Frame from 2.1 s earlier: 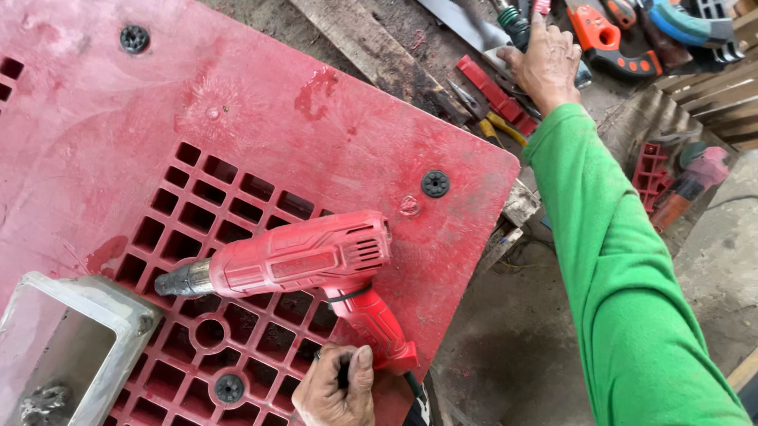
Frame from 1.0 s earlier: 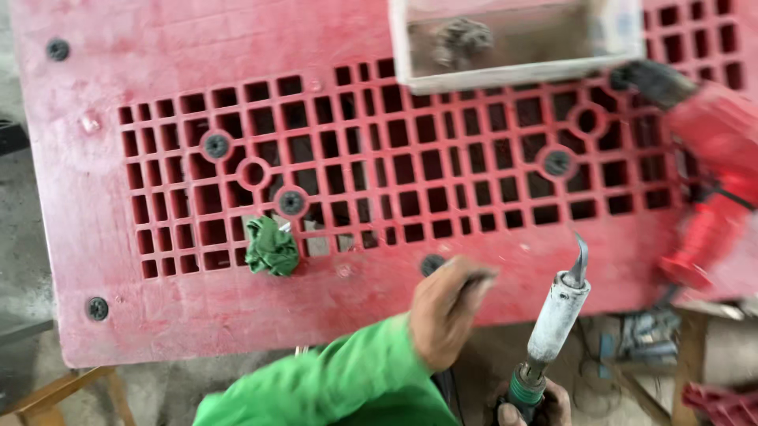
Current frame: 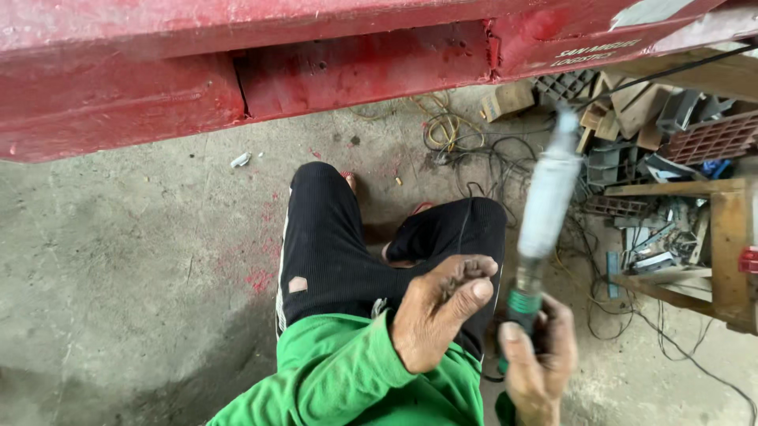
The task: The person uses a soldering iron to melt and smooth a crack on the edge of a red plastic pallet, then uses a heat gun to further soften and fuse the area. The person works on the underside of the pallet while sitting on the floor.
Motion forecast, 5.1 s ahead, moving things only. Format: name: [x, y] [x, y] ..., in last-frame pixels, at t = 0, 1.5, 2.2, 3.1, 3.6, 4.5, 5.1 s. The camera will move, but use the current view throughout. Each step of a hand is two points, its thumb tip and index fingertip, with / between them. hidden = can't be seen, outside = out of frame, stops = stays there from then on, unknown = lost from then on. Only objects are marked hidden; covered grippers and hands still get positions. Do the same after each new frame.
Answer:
soldering iron with green and black handle: [531, 267] [503, 182] [459, 215] [398, 151] [397, 140] [414, 140] [416, 139]
left hand: [484, 282]/[493, 267] [507, 202]/[525, 207] [471, 249]/[475, 243] [286, 134]/[261, 61] [285, 129]/[261, 74] [285, 132]/[266, 87] [283, 134]/[267, 97]
right hand: [512, 318]/[529, 291] [498, 252]/[529, 200] [470, 281]/[488, 235] [448, 199]/[432, 161] [454, 187]/[431, 150] [477, 174]/[452, 146] [478, 171]/[451, 143]

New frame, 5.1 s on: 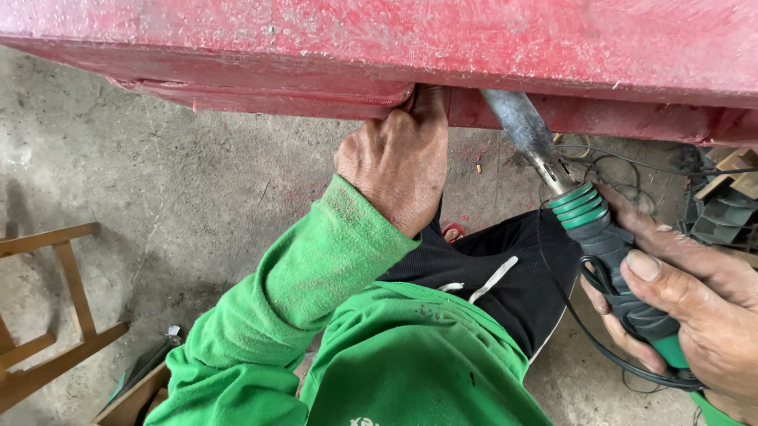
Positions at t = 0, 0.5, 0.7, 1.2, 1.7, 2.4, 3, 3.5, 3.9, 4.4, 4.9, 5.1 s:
soldering iron with green and black handle: [564, 185] [564, 192] [564, 188] [566, 193] [569, 196] [561, 199] [549, 210] [544, 216] [533, 219] [520, 221] [553, 219] [551, 190]
left hand: [417, 136]/[415, 87] [423, 138]/[419, 99] [421, 137]/[418, 88] [418, 135]/[415, 92] [418, 136]/[416, 102] [453, 194]/[453, 142] [604, 425]/[615, 397] [437, 225]/[440, 209] [403, 175]/[385, 152] [418, 117]/[412, 94] [431, 116]/[415, 98] [436, 119]/[421, 98]
right hand: [636, 260]/[605, 203] [635, 274]/[599, 210] [641, 269]/[610, 212] [644, 273]/[612, 212] [650, 239]/[608, 316] [632, 281]/[600, 222] [596, 294]/[590, 236] [601, 303]/[587, 247] [572, 309]/[570, 246] [542, 314]/[555, 239] [599, 309]/[590, 237] [595, 282]/[587, 210]

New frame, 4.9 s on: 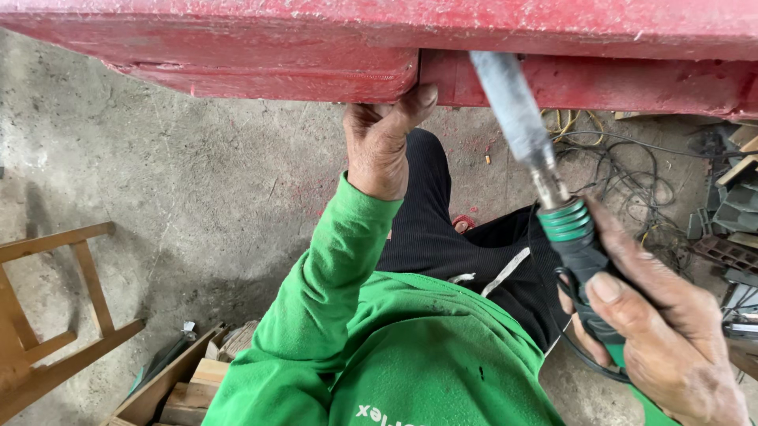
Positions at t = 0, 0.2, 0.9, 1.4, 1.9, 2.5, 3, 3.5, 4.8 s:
soldering iron with green and black handle: [553, 195] [550, 165] [526, 157] [536, 154] [540, 159] [539, 161] [534, 163] [518, 167] [533, 175]
left hand: [427, 96]/[411, 80] [432, 99]/[417, 79] [428, 104]/[421, 92] [408, 102]/[297, 62] [413, 90]/[300, 58] [360, 80]/[298, 9] [370, 58]/outside [509, 206]/[523, 199] [545, 219]/[561, 215]
right hand: [601, 282]/[591, 212] [595, 254]/[587, 184] [561, 240]/[559, 177] [580, 234]/[567, 166] [582, 241]/[572, 178] [588, 241]/[570, 178] [570, 245]/[565, 186] [542, 253]/[553, 185] [581, 253]/[565, 198]

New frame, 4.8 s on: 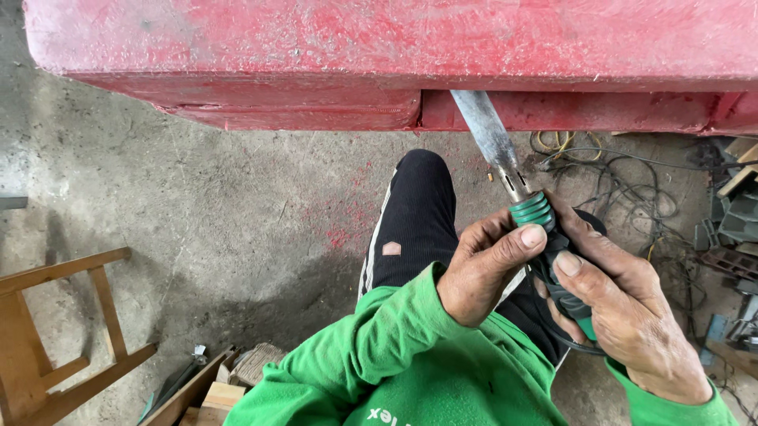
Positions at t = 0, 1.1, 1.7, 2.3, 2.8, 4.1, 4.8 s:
soldering iron with green and black handle: [520, 191] [522, 196] [520, 199] [510, 201] [513, 205] [531, 212] [524, 203]
left hand: [533, 232]/[549, 228] [531, 241]/[554, 223] [531, 244]/[548, 230] [394, 121]/[281, 102] [393, 121]/[286, 106] [295, 135]/[337, 73] [302, 127]/[342, 73]
right hand: [569, 263]/[553, 211] [560, 269]/[556, 214] [562, 272]/[555, 219] [538, 275]/[539, 215] [549, 277]/[542, 223] [548, 278]/[561, 221] [548, 266]/[562, 215]

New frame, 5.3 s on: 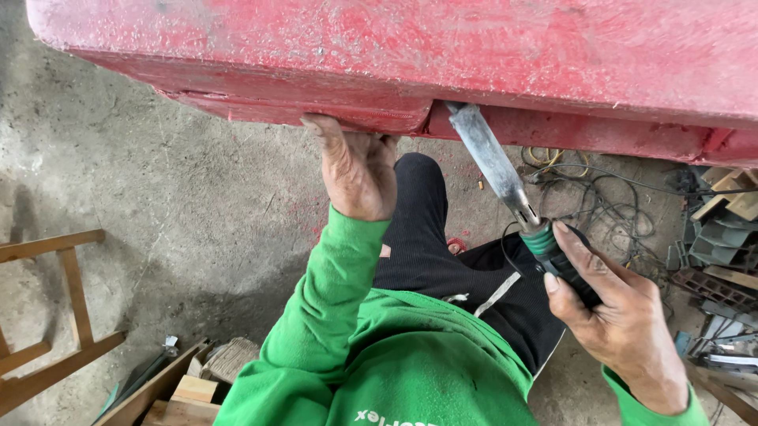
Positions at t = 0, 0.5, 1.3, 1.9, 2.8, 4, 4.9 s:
soldering iron with green and black handle: [527, 215] [524, 217] [493, 235] [496, 246] [494, 251] [486, 242] [476, 250]
left hand: [309, 130]/[342, 83] [345, 152]/[379, 158] [376, 85]/[363, 6] [375, 90]/[365, 16] [369, 85]/[354, 18] [363, 72]/[340, 6] [450, 254]/[451, 241]
right hand: [548, 281]/[565, 226] [548, 293]/[558, 235] [510, 311]/[521, 253] [516, 327]/[524, 264] [518, 331]/[520, 274] [495, 313]/[510, 253] [481, 317]/[501, 261]

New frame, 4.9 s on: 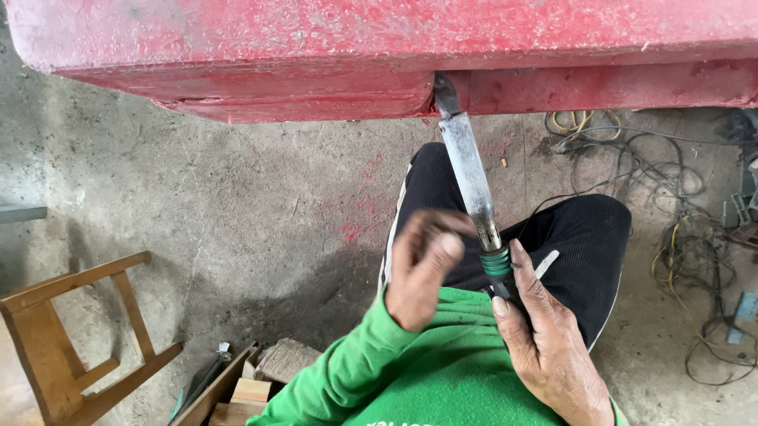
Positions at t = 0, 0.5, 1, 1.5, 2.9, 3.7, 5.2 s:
left hand: [459, 240]/[462, 227] [491, 273]/[520, 253] [492, 268]/[517, 258] [492, 263]/[516, 254] [508, 271]/[531, 264] [509, 269]/[536, 263] [501, 271]/[528, 265]

